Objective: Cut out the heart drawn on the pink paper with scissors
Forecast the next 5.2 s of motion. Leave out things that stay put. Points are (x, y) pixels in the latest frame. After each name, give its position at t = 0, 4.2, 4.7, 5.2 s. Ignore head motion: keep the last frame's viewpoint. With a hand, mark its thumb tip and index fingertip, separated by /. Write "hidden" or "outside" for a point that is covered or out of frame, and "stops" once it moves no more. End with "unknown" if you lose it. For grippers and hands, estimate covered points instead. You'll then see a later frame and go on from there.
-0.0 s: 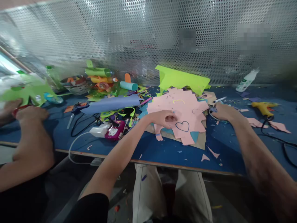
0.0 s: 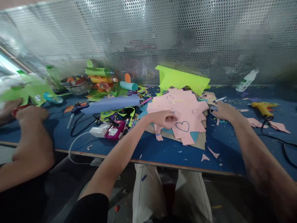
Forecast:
pink paper sheet: (179, 111) hidden (144, 95) (154, 95)
metal scissors: (213, 111) (203, 91) (194, 110) (191, 114)
right hand: (213, 113)/(216, 106) (202, 100)/(201, 100) (188, 112)/(191, 112) (186, 111)/(185, 120)

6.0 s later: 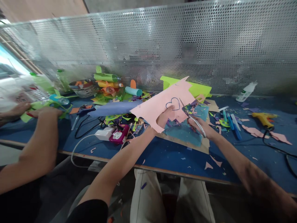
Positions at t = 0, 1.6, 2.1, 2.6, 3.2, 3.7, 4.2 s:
pink paper sheet: (163, 105) (168, 104) (171, 105) (172, 105) (172, 105) (175, 105) (178, 106)
left hand: (172, 105)/(166, 99) (177, 109)/(178, 109) (181, 110)/(182, 112) (181, 111)/(182, 112) (180, 111)/(181, 110) unknown

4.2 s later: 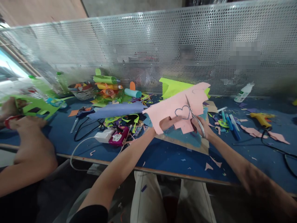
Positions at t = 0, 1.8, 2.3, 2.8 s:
metal scissors: (193, 116) (189, 121) stops
left hand: (186, 121)/(183, 122) (172, 111)/(170, 117) (172, 112)/(171, 118) (173, 112)/(172, 121)
right hand: (193, 118)/(194, 125) (190, 124)/(194, 131) (190, 123)/(192, 133) (189, 123)/(192, 133)

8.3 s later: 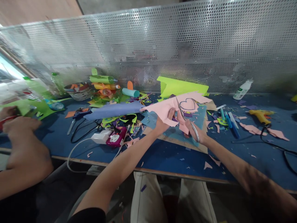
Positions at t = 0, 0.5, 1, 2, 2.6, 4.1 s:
pink paper sheet: (173, 106) (174, 105) (160, 100) (166, 95) (184, 76) (181, 104)
metal scissors: (185, 120) (186, 119) (182, 117) (191, 120) (192, 116) (185, 117)
left hand: (176, 109)/(174, 117) (176, 111)/(178, 116) (155, 98)/(157, 99) (156, 98)/(162, 99) (178, 111)/(178, 103) (172, 105)/(172, 110)
right hand: (185, 120)/(185, 131) (189, 116)/(179, 127) (181, 121)/(184, 128) (186, 118)/(189, 124) (186, 116)/(191, 120) (189, 119)/(182, 125)

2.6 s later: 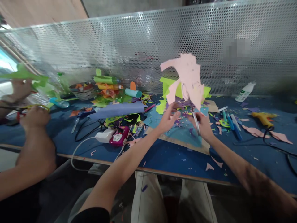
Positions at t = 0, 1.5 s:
pink paper sheet: (187, 77) (183, 105)
metal scissors: (194, 117) (188, 118)
left hand: (181, 112)/(180, 104) (175, 106)/(174, 110)
right hand: (188, 117)/(193, 121) (191, 120)/(184, 126)

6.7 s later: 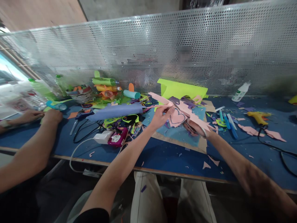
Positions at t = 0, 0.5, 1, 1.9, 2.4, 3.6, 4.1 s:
pink paper sheet: (182, 108) (180, 110) (195, 90) (203, 107) stops
metal scissors: (190, 123) (197, 115) (204, 109) (199, 108) hidden (193, 111) hidden
pink paper heart cutout: (177, 117) (178, 118) (177, 114) (180, 114) (183, 122) (178, 118) (175, 112)
left hand: (174, 109)/(171, 115) (177, 110)/(172, 116) (173, 108)/(173, 106) (175, 112)/(175, 111) (180, 121)/(172, 124) (181, 121)/(175, 127) (179, 112)/(176, 121)

